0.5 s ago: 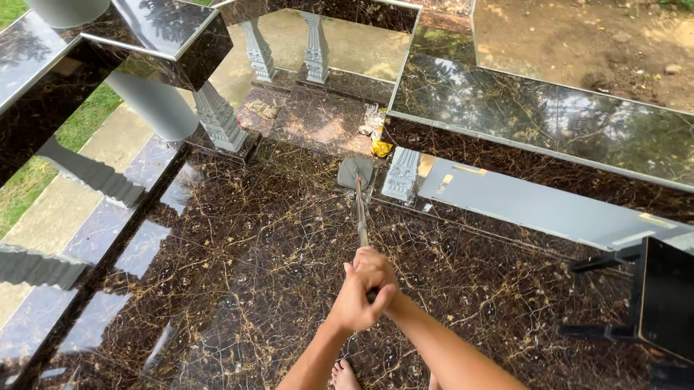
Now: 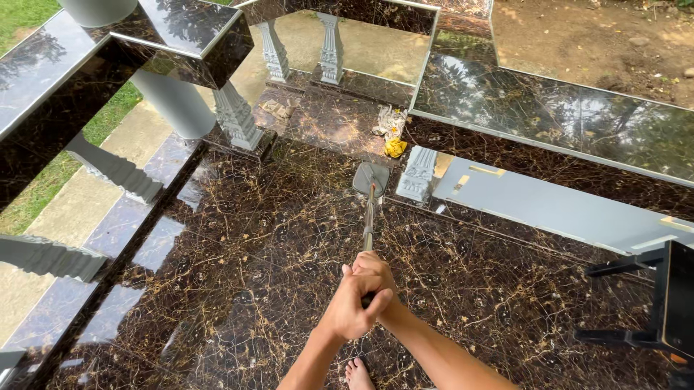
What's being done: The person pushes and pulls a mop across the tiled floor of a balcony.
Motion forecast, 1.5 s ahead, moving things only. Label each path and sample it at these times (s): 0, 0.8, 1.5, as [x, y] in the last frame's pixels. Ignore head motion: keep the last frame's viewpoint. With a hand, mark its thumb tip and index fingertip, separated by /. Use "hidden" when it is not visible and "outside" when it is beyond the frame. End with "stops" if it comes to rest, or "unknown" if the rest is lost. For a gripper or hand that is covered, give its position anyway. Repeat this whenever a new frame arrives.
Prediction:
left hand: [384, 295]/[364, 305] [392, 319]/[378, 327] [396, 284]/[385, 293]
right hand: [344, 268]/[365, 281] [345, 287]/[370, 300] [348, 279]/[367, 271]

